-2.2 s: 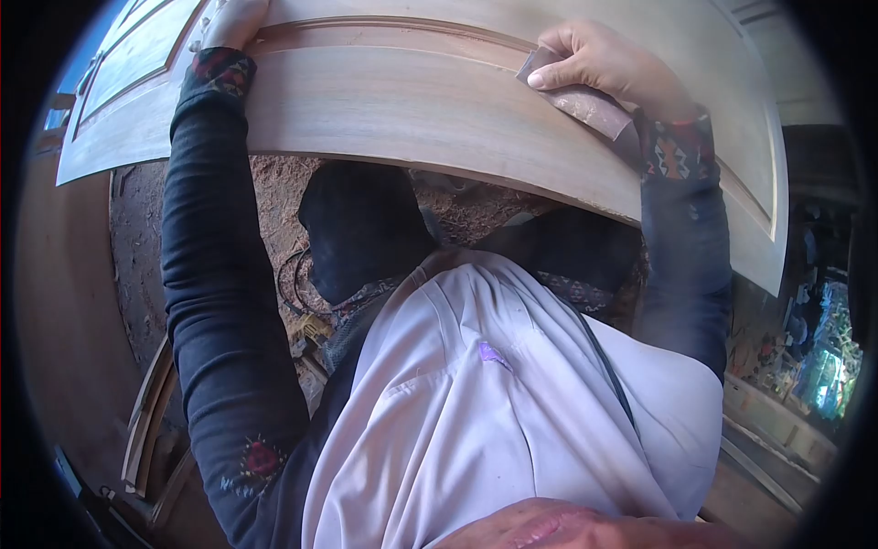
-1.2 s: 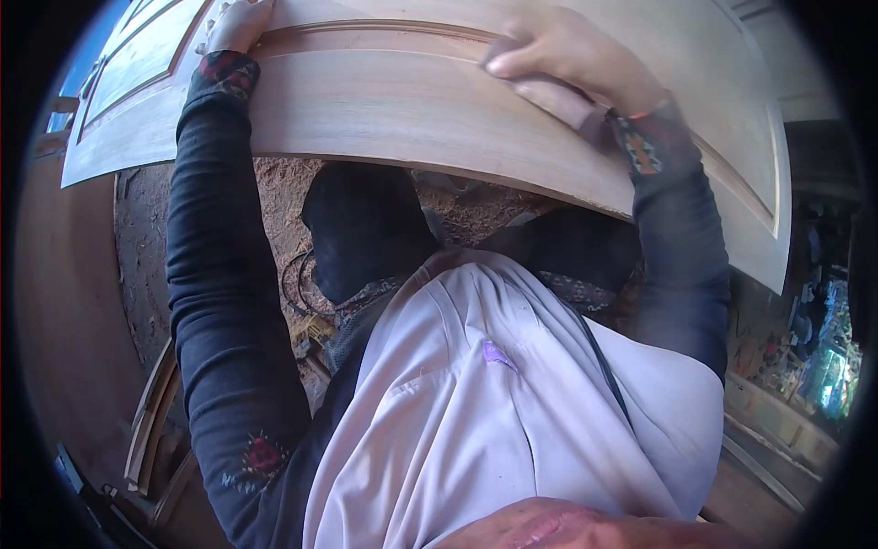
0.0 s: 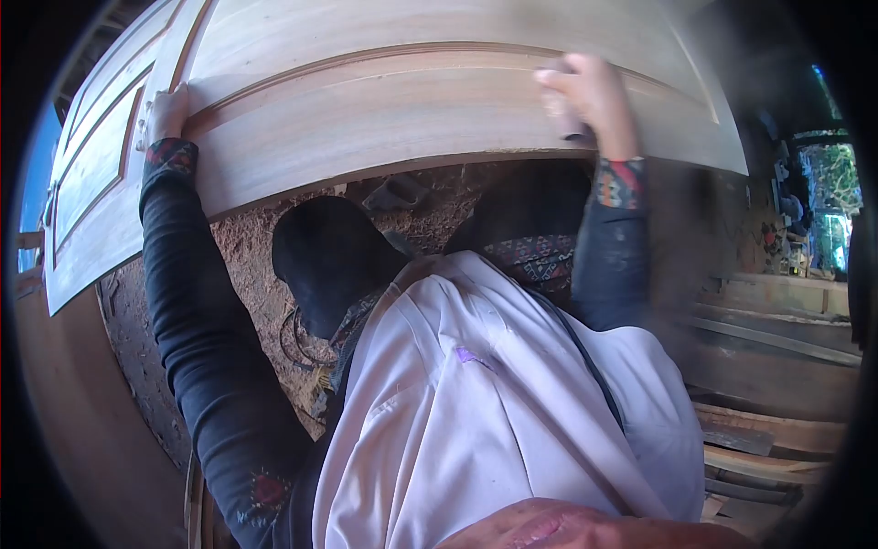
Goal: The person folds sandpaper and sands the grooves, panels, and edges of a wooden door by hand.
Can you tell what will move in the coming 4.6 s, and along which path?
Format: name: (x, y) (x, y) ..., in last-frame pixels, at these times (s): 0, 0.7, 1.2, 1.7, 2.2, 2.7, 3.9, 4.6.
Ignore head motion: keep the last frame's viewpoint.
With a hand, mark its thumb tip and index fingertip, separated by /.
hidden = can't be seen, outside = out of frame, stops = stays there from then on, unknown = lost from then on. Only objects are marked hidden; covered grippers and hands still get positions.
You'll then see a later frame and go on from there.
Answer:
folded piece of sandpaper: (560, 104) (482, 106) (536, 102) (522, 106) (510, 78) (564, 87) (459, 76) (586, 85)
right hand: (541, 75)/(552, 81) (478, 69)/(491, 75) (528, 68)/(542, 74) (509, 72)/(524, 73) (512, 88)/(517, 94) (502, 86)/(505, 87) (414, 105)/(412, 93) (554, 86)/(553, 85)

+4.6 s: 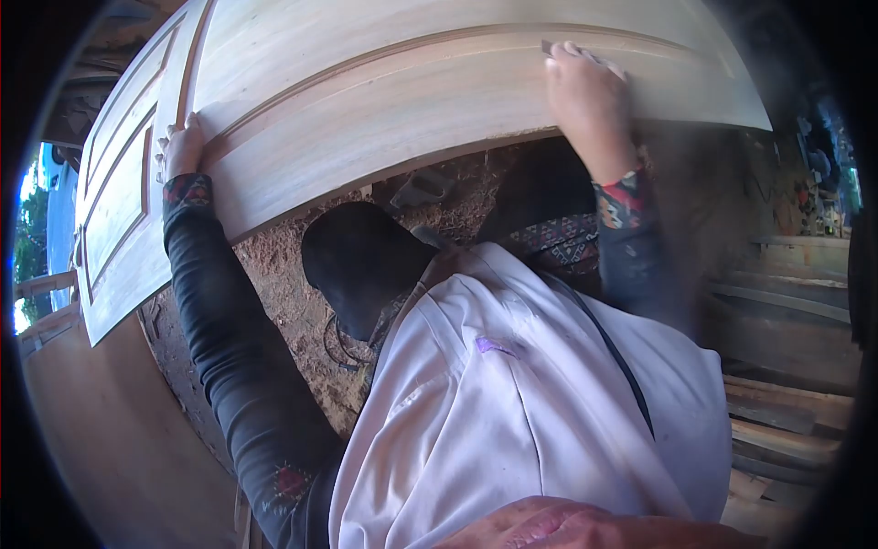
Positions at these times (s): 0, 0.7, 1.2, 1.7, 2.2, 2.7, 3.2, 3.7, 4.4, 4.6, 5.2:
folded piece of sandpaper: (583, 54) (434, 71) (501, 57) (539, 49) (618, 76) (663, 111) (737, 128) (728, 119) (716, 115) (690, 111) (657, 103)
right hand: (550, 60)/(550, 59) (397, 94)/(402, 82) (474, 69)/(481, 70) (535, 60)/(543, 63) (596, 84)/(590, 80) (640, 125)/(636, 112) (727, 122)/(728, 116) (724, 122)/(726, 115) (716, 120)/(708, 112) (683, 116)/(677, 106) (636, 120)/(638, 102)

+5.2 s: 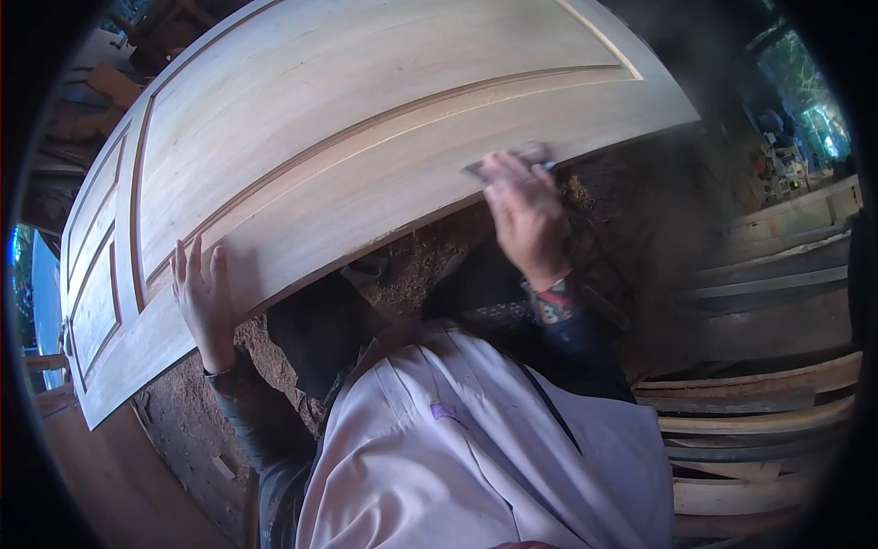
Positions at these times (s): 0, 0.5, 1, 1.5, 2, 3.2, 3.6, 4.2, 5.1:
folded piece of sandpaper: (510, 159) (533, 100) (493, 88) (416, 105) (417, 104) (440, 98) (453, 96) (417, 106) (215, 215)
left hand: (216, 251)/(197, 237) (314, 296)/(273, 232) (165, 235)/(160, 214) (161, 195)/(149, 191) (164, 195)/(147, 190) (160, 196)/(155, 185) (162, 192)/(147, 188) (164, 192)/(146, 192) (130, 243)/(116, 265)
right hand: (488, 188)/(489, 166) (528, 107)/(529, 106) (488, 52)/(496, 61) (418, 106)/(415, 102) (408, 110)/(415, 105) (428, 104)/(433, 97) (442, 104)/(447, 95) (414, 111)/(419, 105) (213, 215)/(215, 206)

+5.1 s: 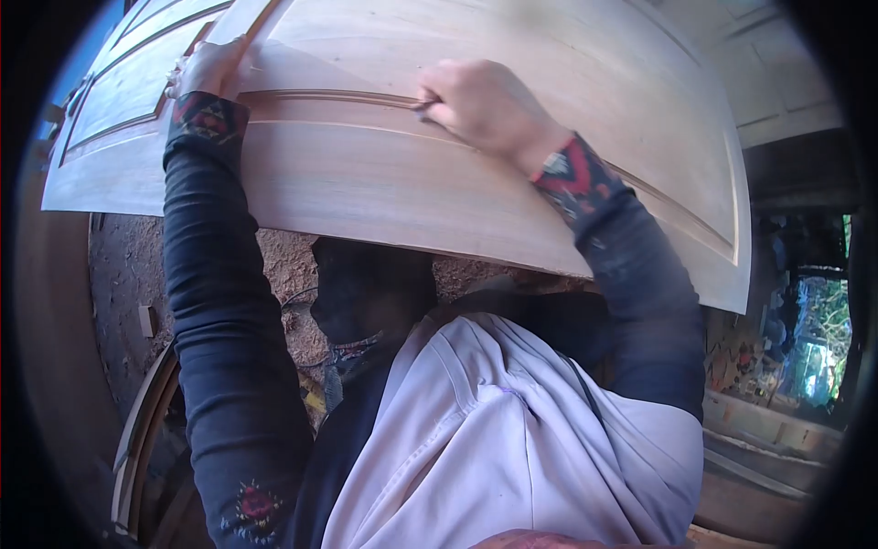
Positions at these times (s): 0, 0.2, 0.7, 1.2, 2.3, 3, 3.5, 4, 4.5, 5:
folded piece of sandpaper: (427, 106) (388, 101) (479, 55) (506, 30) (375, 52) (276, 59) (268, 66) (293, 56) (301, 24) (376, 57)
left hand: (241, 36)/(200, 48) (247, 34)/(205, 51) (249, 37)/(218, 53) (316, 38)/(256, 7) (222, 42)/(186, 54) (230, 40)/(209, 54) (232, 41)/(210, 54) (233, 41)/(217, 56) (232, 42)/(215, 64) (231, 43)/(210, 58)
right hand: (426, 104)/(435, 97) (390, 99)/(399, 89) (472, 49)/(479, 40) (504, 38)/(514, 33) (376, 67)/(344, 59) (281, 79)/(252, 80) (279, 82)/(247, 84) (303, 71)/(270, 72) (299, 41)/(279, 40) (386, 72)/(355, 68)

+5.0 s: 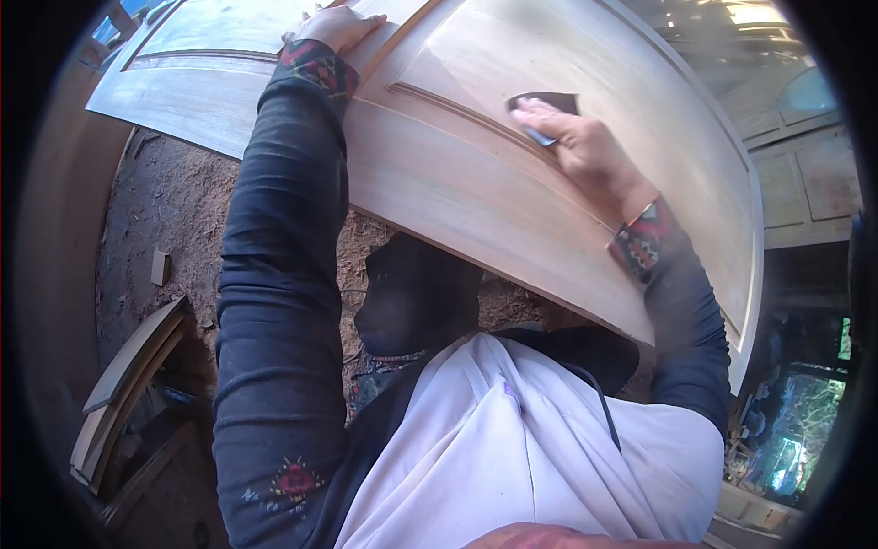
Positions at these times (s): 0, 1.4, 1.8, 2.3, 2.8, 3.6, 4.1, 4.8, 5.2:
folded piece of sandpaper: (543, 113) (569, 122) (525, 89) (527, 89) (497, 64) (440, 51) (610, 155) (658, 211) (467, 27)
left hand: (381, 22)/(345, 27) (379, 20)/(347, 21) (370, 20)/(339, 12) (374, 20)/(343, 10) (380, 20)/(344, 18) (382, 17)/(349, 17) (392, 17)/(348, 21) (383, 21)/(345, 14) (366, 7)/outside
right hand: (547, 129)/(521, 113) (571, 140)/(544, 121) (524, 111)/(498, 95) (528, 107)/(503, 90) (484, 85)/(461, 73) (440, 72)/(410, 60) (619, 173)/(590, 149) (665, 233)/(644, 205) (459, 44)/(438, 34)

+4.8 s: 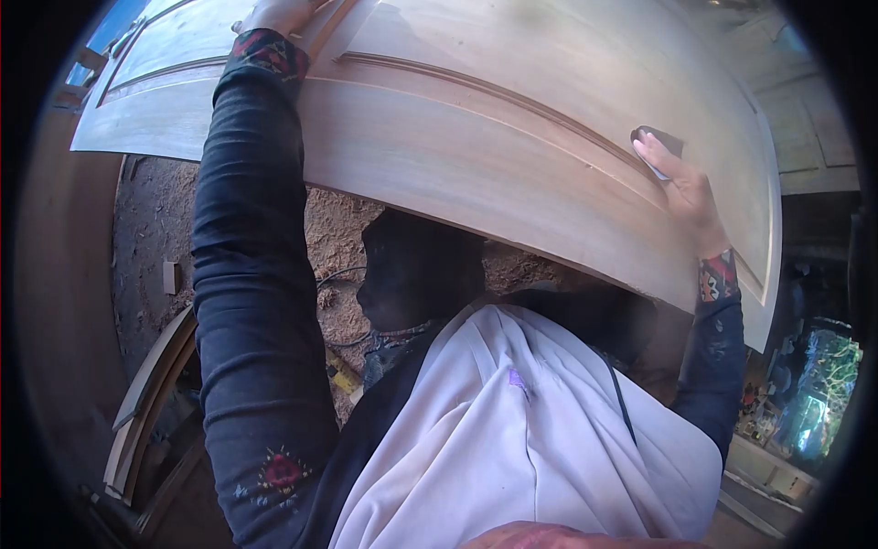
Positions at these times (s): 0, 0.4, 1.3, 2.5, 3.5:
folded piece of sandpaper: (657, 148) outside outside (747, 206) (749, 251)
right hand: (669, 172)/(640, 142) (408, 2)/outside outside (738, 195)/(736, 184) (741, 238)/(738, 230)

